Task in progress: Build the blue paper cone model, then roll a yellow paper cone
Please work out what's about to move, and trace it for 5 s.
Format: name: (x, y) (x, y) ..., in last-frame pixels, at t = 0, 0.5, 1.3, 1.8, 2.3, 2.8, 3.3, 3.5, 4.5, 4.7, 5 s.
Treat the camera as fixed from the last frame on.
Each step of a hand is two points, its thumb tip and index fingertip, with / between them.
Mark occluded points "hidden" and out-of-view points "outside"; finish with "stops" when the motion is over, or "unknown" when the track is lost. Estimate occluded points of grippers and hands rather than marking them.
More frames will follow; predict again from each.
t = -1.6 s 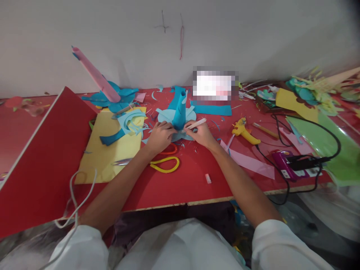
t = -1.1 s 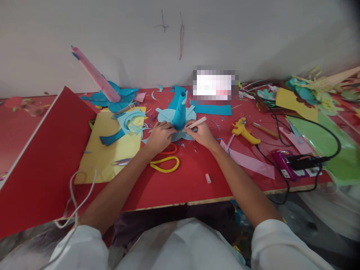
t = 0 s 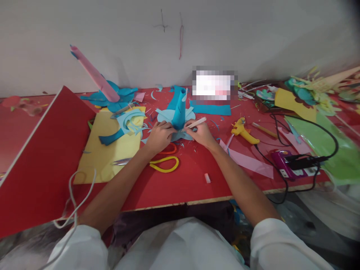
blue paper cone model: (179, 121) (179, 121) (179, 119) (176, 114) (179, 114) (179, 116) stops
white pen: (196, 123) (195, 124) (204, 122) (194, 127) (193, 125) (204, 120) (196, 123) stops
left hand: (170, 132)/(176, 134) (170, 132)/(176, 134) (170, 130)/(177, 129) (169, 126)/(175, 118) (173, 128)/(177, 114) (169, 128)/(174, 125) (172, 135)/(178, 135) (170, 134)/(176, 133) stops
right hand: (186, 128)/(186, 130) (184, 128)/(184, 130) (200, 114)/(196, 116) (186, 123)/(186, 123) (186, 123)/(188, 121) (197, 116)/(189, 119) (182, 126)/(185, 128) stops

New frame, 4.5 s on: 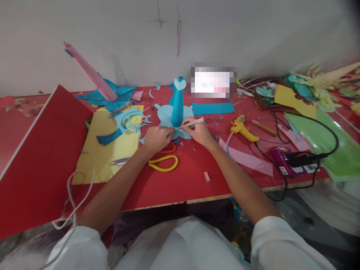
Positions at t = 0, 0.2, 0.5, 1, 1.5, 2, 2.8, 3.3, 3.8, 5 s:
white pen: (193, 122) (193, 122) (194, 122) (193, 123) (195, 121) (195, 121) (195, 121) (194, 122) (194, 122) (202, 118)
right hand: (181, 125)/(183, 128) (181, 126)/(183, 128) (182, 125)/(185, 128) (180, 127)/(181, 129) (181, 124)/(183, 128) (181, 125)/(184, 129) (182, 124)/(184, 128) (181, 125)/(183, 128) (180, 125)/(182, 128) (189, 117)/(189, 122)

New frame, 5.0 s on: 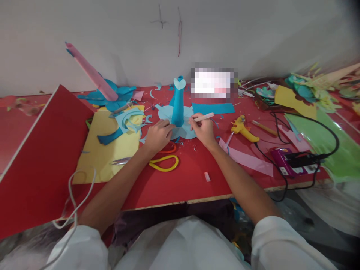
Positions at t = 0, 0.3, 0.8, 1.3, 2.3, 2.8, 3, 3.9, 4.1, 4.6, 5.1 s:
white pen: (203, 118) (195, 120) (196, 124) (196, 122) (190, 129) (193, 125) (194, 126) (199, 126) (196, 127) stops
left hand: (169, 130)/(175, 128) (168, 128)/(176, 123) (168, 128)/(174, 115) (168, 127)/(172, 114) (174, 127)/(170, 111) (179, 122)/(175, 109) (181, 125)/(176, 109) (177, 115)/(175, 109) (177, 116)/(175, 108) (178, 117)/(176, 111) (179, 117)/(177, 113)
right hand: (190, 118)/(190, 122) (191, 116)/(188, 116) (189, 118)/(187, 119) (190, 117)/(188, 118) (183, 123)/(182, 121) (187, 119)/(187, 122) (187, 119)/(187, 122) (190, 119)/(186, 114) (188, 122)/(183, 118) (187, 121)/(184, 115) (189, 120)/(186, 116)

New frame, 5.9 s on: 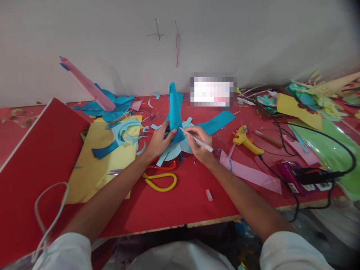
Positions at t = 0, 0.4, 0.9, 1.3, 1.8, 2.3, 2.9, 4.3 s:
right hand: (188, 135)/(186, 132) (189, 135)/(187, 133) (190, 135)/(188, 134) (189, 136)/(187, 135) (188, 136)/(187, 135) (189, 135)/(188, 137) (188, 136)/(188, 140) (187, 130)/(188, 124)

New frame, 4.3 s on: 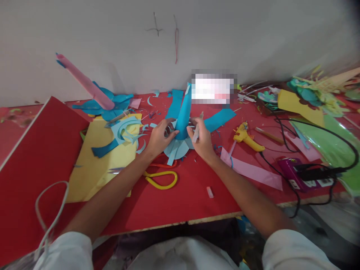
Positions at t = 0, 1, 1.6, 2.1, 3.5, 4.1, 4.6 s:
white pen: (196, 133) (202, 140) (195, 143) (195, 142) (198, 143) (200, 141) (200, 140)
right hand: (187, 127)/(189, 122) (191, 138)/(186, 133) (183, 139)/(181, 137) (183, 139)/(180, 134) (186, 135)/(184, 136) (188, 134)/(186, 135) (189, 133)/(187, 135)

